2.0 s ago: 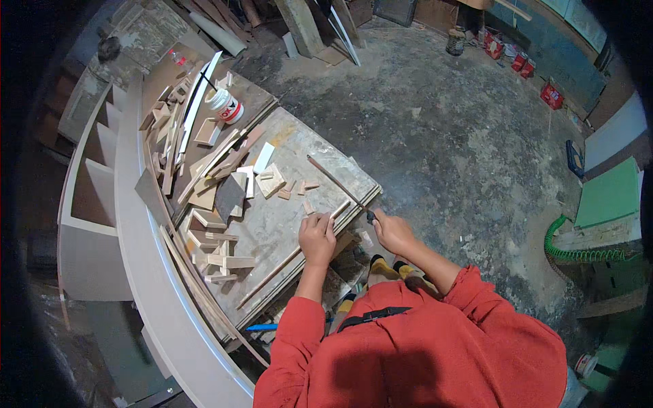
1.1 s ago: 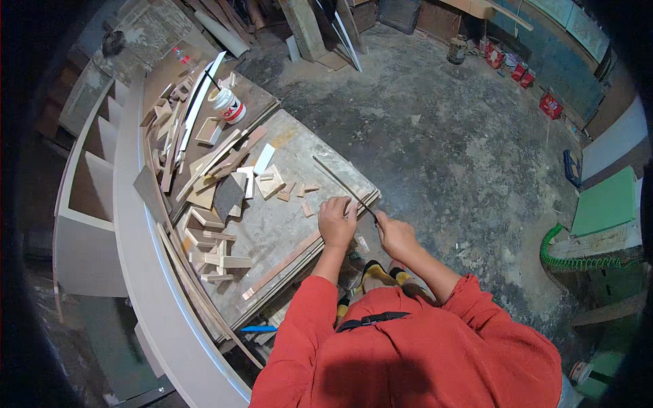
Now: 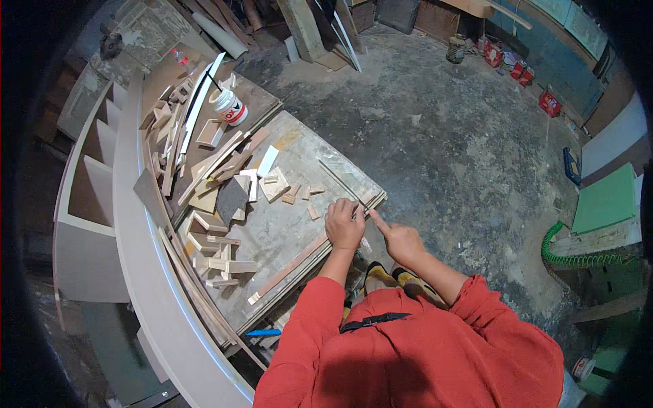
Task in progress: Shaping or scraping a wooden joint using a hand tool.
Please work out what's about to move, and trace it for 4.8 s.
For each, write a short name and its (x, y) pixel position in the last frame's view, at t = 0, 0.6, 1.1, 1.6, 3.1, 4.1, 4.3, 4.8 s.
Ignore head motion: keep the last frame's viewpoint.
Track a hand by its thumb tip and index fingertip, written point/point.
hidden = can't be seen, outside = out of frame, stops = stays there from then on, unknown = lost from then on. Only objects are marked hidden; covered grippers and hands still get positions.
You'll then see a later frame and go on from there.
right hand: (390, 236)/(373, 211) (387, 235)/(370, 209) (383, 226)/(366, 203) (377, 222)/(361, 197) (383, 229)/(366, 205) (383, 225)/(365, 201) (381, 224)/(363, 200) (377, 221)/(362, 200)

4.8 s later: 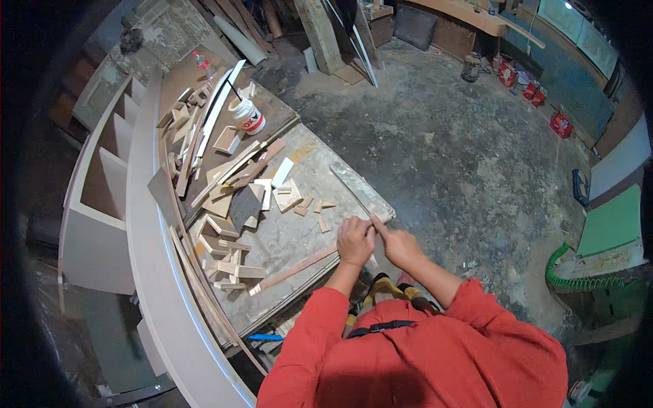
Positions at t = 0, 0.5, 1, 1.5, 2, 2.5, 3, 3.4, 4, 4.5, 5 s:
narrow hand saw with black handle: (359, 202) (367, 213) (375, 202) (368, 210) (362, 205) (359, 198) (357, 202) (356, 198) (355, 196) (369, 217) (361, 210)
right hand: (385, 238)/(372, 216) (397, 254)/(383, 228) (397, 237)/(390, 213) (394, 250)/(383, 225) (390, 243)/(377, 217) (386, 237)/(374, 213) (385, 238)/(371, 213) (386, 235)/(371, 210) (381, 227)/(370, 205) (399, 247)/(404, 246) (388, 244)/(394, 244)

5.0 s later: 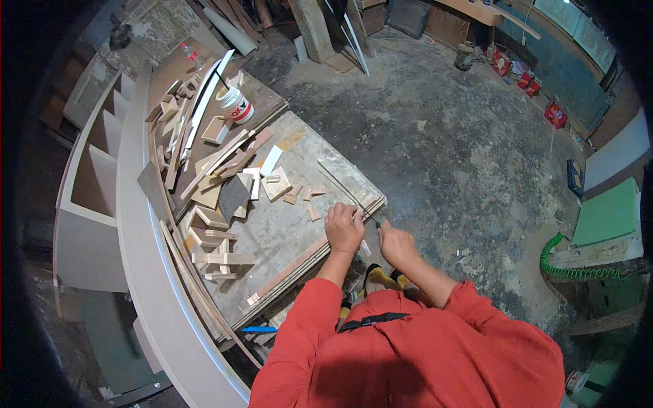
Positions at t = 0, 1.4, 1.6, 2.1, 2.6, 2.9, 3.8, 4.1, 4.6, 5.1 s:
narrow hand saw with black handle: (353, 197) (352, 197) (346, 184) (347, 188) (353, 197) stops
right hand: (381, 231)/(387, 231) (380, 229)/(384, 227) (372, 221)/(378, 219) (374, 223)/(379, 222) (381, 229)/(383, 227) stops

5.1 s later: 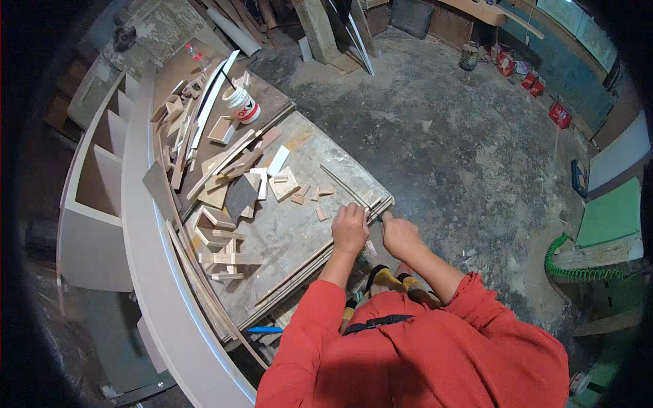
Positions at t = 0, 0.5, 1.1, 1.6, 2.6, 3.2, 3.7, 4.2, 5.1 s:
narrow hand saw with black handle: (356, 197) (355, 193) (353, 189) (350, 188) (347, 187) (357, 200) (355, 196) (355, 203) (353, 202)
right hand: (387, 226)/(389, 223) (382, 226)/(384, 222) (381, 220)/(385, 219) (377, 218)/(382, 216) (375, 214)/(378, 213) (385, 226)/(388, 225) (381, 225)/(385, 223) (384, 235)/(385, 232) (380, 232)/(384, 231)

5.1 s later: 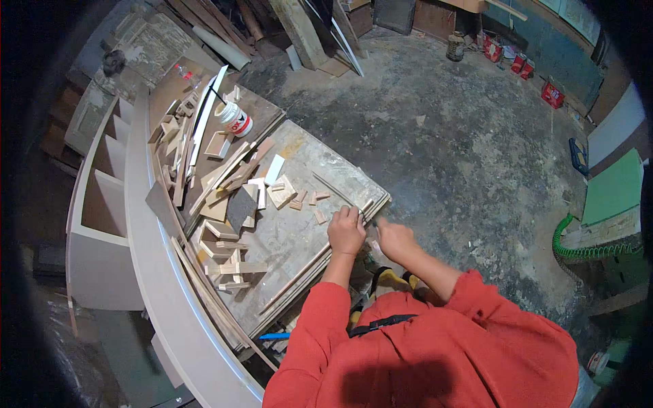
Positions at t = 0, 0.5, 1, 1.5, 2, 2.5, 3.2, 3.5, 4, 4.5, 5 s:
right hand: (380, 230)/(384, 228) (382, 231)/(385, 229) (378, 228)/(382, 226) (375, 226)/(381, 224) (371, 221)/(375, 221) (369, 219)/(375, 218) (372, 221)/(379, 222) (369, 217)/(377, 220) (366, 216)/(375, 222) (383, 229)/(392, 236) (369, 219)/(378, 226)

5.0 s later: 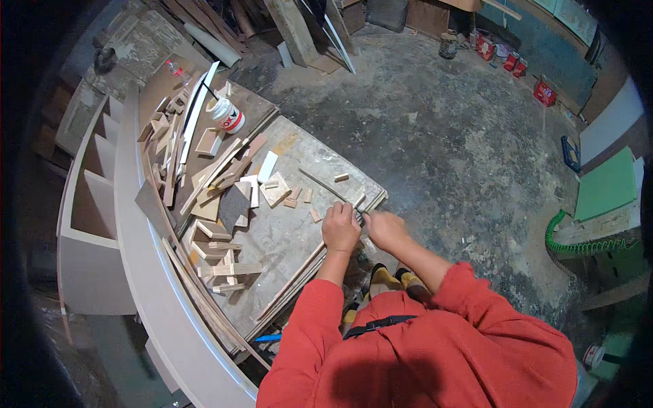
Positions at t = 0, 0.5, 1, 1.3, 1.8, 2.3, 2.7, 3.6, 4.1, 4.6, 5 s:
right hand: (365, 217)/(374, 223) (361, 214)/(370, 220) (361, 215)/(370, 219) (365, 222)/(375, 227) (362, 221)/(370, 224) (368, 228)/(377, 231) (362, 222)/(371, 226) (369, 229)/(377, 233) (371, 229)/(379, 233) (360, 221)/(368, 223) (362, 221)/(369, 224)

